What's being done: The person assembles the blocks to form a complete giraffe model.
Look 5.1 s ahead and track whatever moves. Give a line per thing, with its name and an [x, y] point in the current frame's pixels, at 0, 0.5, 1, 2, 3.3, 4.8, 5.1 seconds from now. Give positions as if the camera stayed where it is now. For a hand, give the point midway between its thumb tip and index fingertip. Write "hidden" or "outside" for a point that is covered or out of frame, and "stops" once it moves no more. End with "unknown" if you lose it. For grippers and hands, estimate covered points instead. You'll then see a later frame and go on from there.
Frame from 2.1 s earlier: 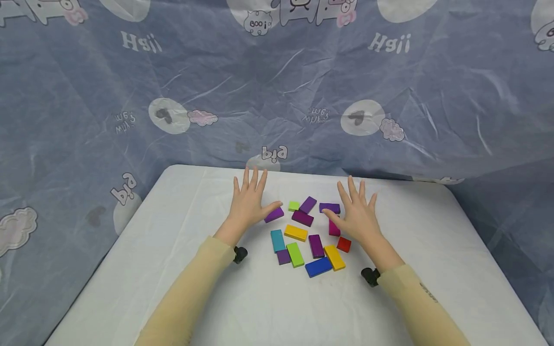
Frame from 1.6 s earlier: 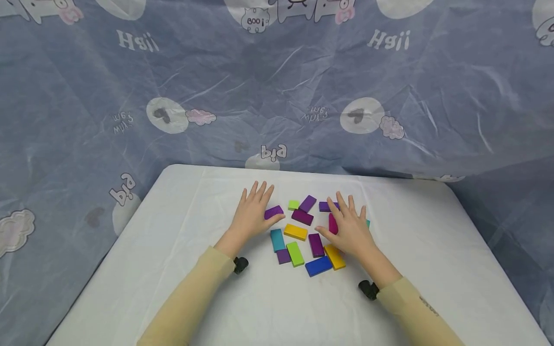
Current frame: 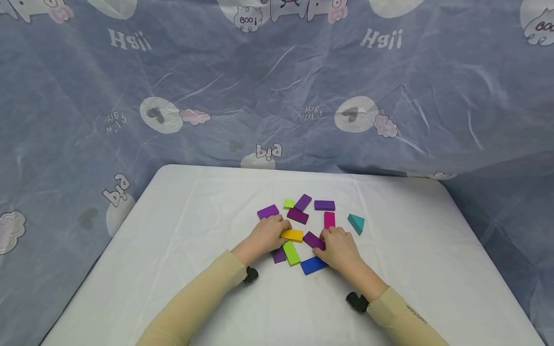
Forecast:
yellow rectangular block: [293, 235] [295, 241] [297, 245] stops
lime green rectangular block: [291, 254] [291, 254] [291, 254] [291, 254] [297, 267] [300, 253] [299, 252]
left hand: [295, 236] [298, 242] [299, 247] [300, 248] [304, 273] [302, 261] [302, 255]

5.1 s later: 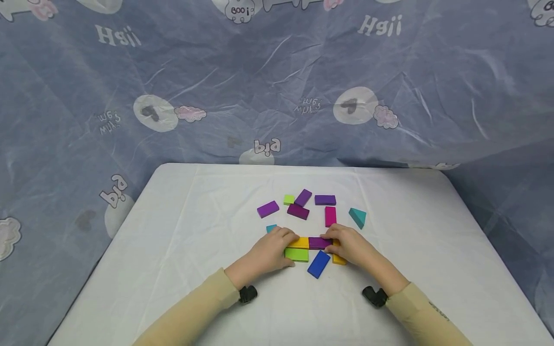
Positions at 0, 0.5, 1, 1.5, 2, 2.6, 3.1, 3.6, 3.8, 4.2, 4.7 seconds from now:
right hand: [328, 245] [328, 245] [328, 245] [328, 241] [323, 265] [330, 266] [327, 259] [327, 258] [326, 255] stops

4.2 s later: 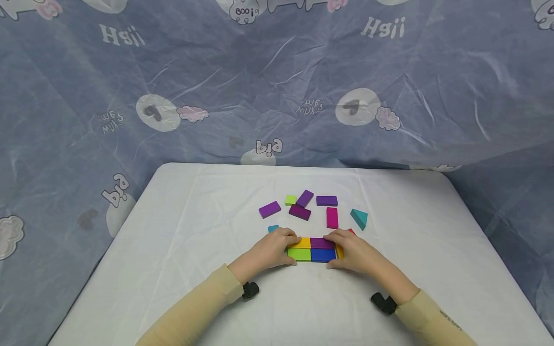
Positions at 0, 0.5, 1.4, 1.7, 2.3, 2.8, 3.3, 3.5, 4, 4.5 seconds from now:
yellow rectangular block: [339, 252] [339, 252] [339, 252] [339, 252] [344, 256] [348, 279] [334, 281] [334, 279] stops
right hand: [331, 253] [330, 252] [330, 251] [333, 251] [346, 259] [350, 282] [336, 284] [337, 281] [338, 277] [343, 258]

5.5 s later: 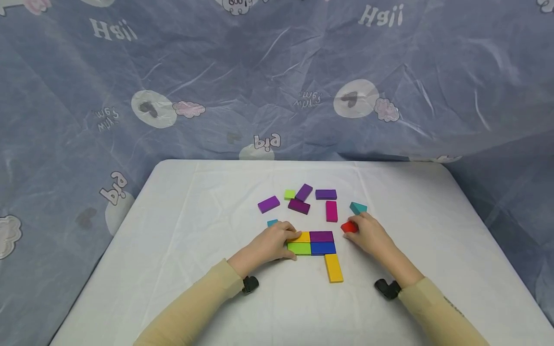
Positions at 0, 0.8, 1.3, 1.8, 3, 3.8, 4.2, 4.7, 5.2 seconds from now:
red square block: [349, 228] [345, 257] [339, 287] stops
teal rectangular block: [272, 223] [272, 223] [272, 223] [272, 223] [272, 223] [272, 223] [272, 223] [277, 233] [277, 233]
left hand: [306, 246] [306, 246] [305, 246] [305, 246] [306, 247] [306, 247] [305, 243] [288, 229] [288, 232]
right hand: [353, 229] [350, 260] [344, 291] [345, 296] [336, 246] unknown

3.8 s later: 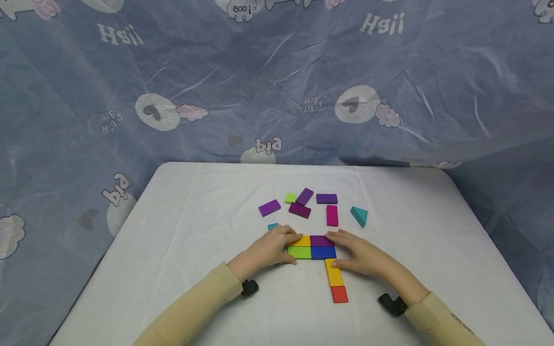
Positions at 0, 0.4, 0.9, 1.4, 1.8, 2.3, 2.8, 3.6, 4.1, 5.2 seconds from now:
teal rectangular block: [273, 227] [273, 227] [277, 236] [278, 236] [287, 243] [290, 279] [290, 283] [294, 274] stops
left hand: [307, 250] [306, 246] [289, 232] [289, 235] [299, 244] [303, 281] [302, 286] [303, 280] [303, 278] [283, 258]

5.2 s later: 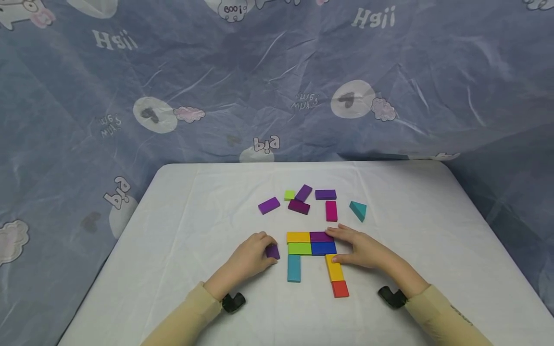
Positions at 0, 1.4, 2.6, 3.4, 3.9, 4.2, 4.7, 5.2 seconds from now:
purple square block: [273, 252] [293, 290] stops
left hand: [283, 254] [300, 295] [297, 236] [300, 240] [303, 252] unknown

